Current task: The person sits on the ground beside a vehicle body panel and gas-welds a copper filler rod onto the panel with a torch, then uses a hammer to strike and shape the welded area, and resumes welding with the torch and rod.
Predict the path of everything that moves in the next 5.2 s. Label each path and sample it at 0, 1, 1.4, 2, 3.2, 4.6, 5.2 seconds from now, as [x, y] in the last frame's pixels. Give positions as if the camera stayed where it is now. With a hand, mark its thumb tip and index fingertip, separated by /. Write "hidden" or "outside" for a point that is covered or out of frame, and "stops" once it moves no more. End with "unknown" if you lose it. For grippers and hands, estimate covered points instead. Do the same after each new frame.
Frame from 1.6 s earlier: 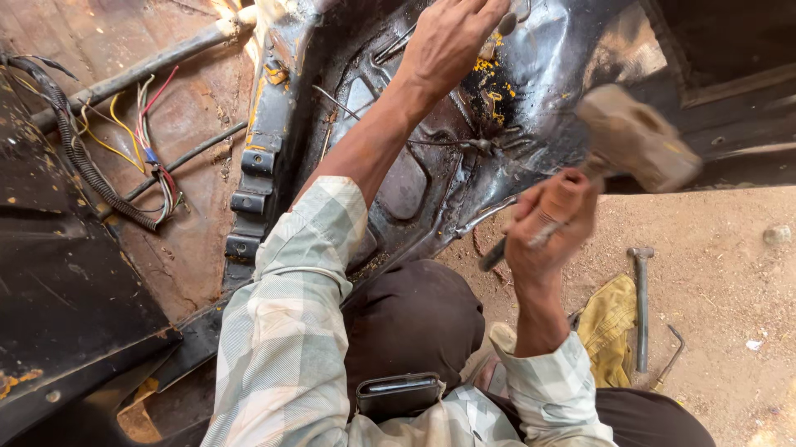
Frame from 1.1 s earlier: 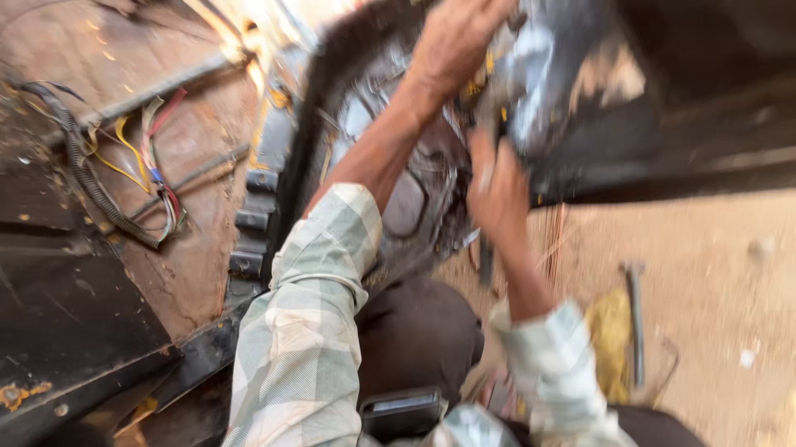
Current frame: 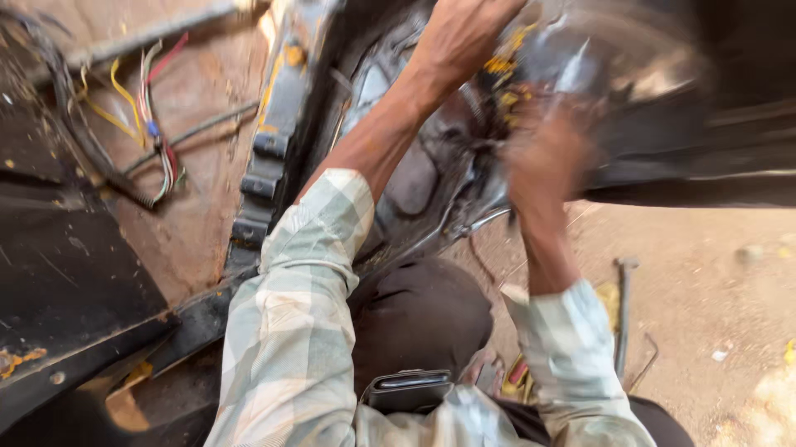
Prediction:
short-handled sledgehammer: [566, 124] [665, 166] [559, 80] [608, 136] [567, 92] [609, 277] [576, 254]
steel chisel: hidden outside outside outside outside [614, 273] hidden
left hand: [500, 27]/[520, 7] [518, 17]/[528, 3] unknown
right hand: [542, 111]/[543, 118] [629, 173]/[608, 182] [557, 72]/[562, 83] [585, 142]/[588, 139] [560, 61]/[548, 80] [577, 271]/[581, 275] [521, 242]/[540, 221]

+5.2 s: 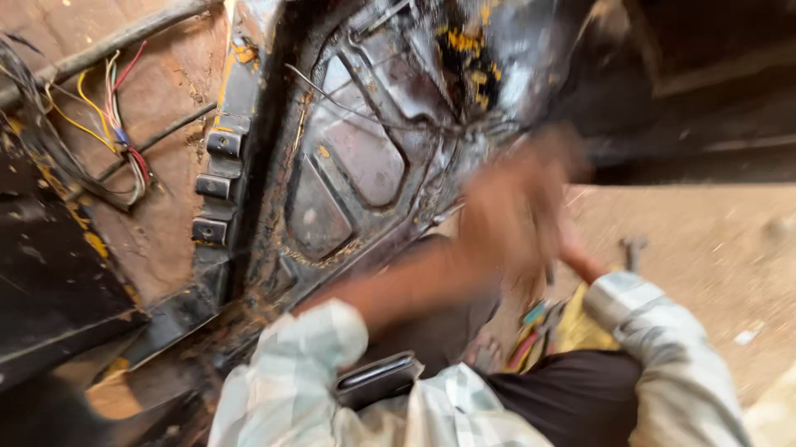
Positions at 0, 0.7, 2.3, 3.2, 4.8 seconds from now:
short-handled sledgehammer: [570, 235] [530, 207] stops
brass welding torch with red hose: hidden hidden hidden [478, 249] [504, 249]
left hand: [559, 207]/[550, 206] [393, 188]/[399, 161] [551, 149]/[569, 123] [496, 192]/[505, 186] unknown
right hand: [528, 226]/[547, 203] [612, 340]/[631, 345] [540, 350]/[538, 345] [465, 265]/[473, 274] [491, 259]/[500, 248]

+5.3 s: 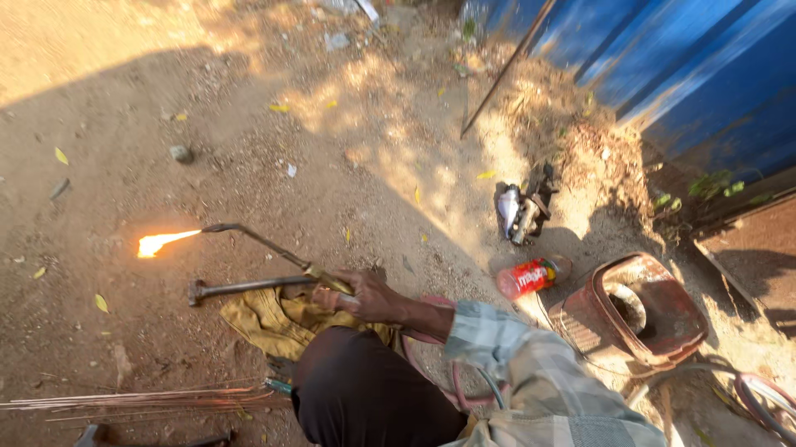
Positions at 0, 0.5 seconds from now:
right hand: [324, 303]/[320, 293] [343, 286]/[323, 271]

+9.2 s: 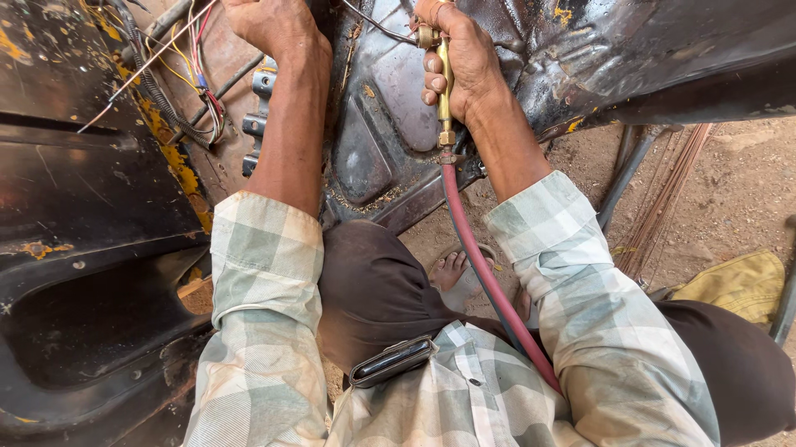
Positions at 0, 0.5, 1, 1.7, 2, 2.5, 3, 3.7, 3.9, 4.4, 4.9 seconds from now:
brass welding torch with red hose: [443, 68] [442, 52] [441, 43] [442, 37] [440, 36] [438, 36] [438, 37] [437, 42] stops

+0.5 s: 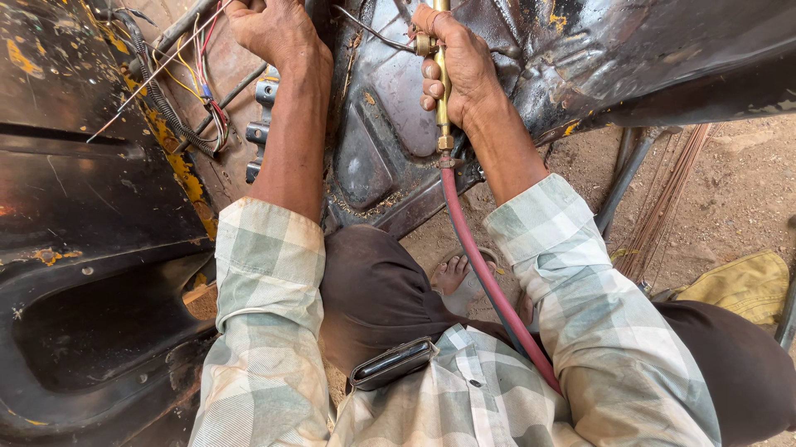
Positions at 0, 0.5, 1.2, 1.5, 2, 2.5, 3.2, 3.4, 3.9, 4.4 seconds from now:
brass welding torch with red hose: [442, 60] [440, 50] [441, 44] [440, 44] [437, 44] [437, 45] [436, 49] stops

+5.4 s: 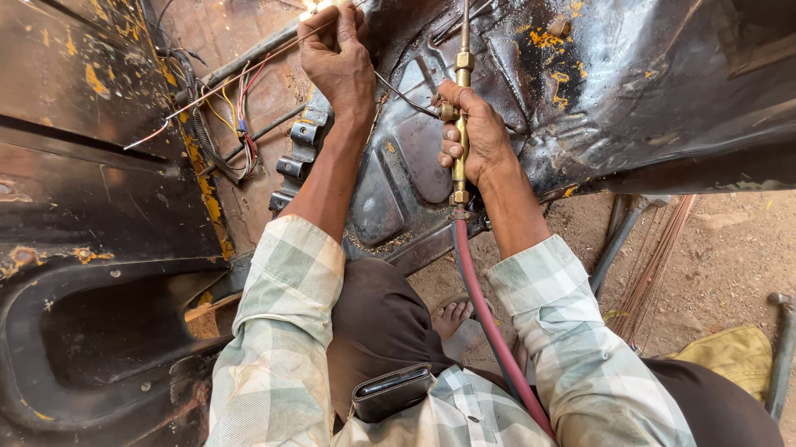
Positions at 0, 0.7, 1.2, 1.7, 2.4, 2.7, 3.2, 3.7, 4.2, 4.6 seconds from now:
copper filler rod: [236, 75] [238, 75] [237, 76] [240, 75] [244, 81] [243, 98] [259, 94] [251, 93] [250, 88] [255, 93]
left hand: outside/[337, 2] [348, 0]/[342, 1] outside outside [351, 3]/[347, 3] [353, 8]/[349, 9] [352, 14]/[346, 14] [353, 14]/[346, 18] [349, 10]/[344, 13] [355, 5]/[351, 8]

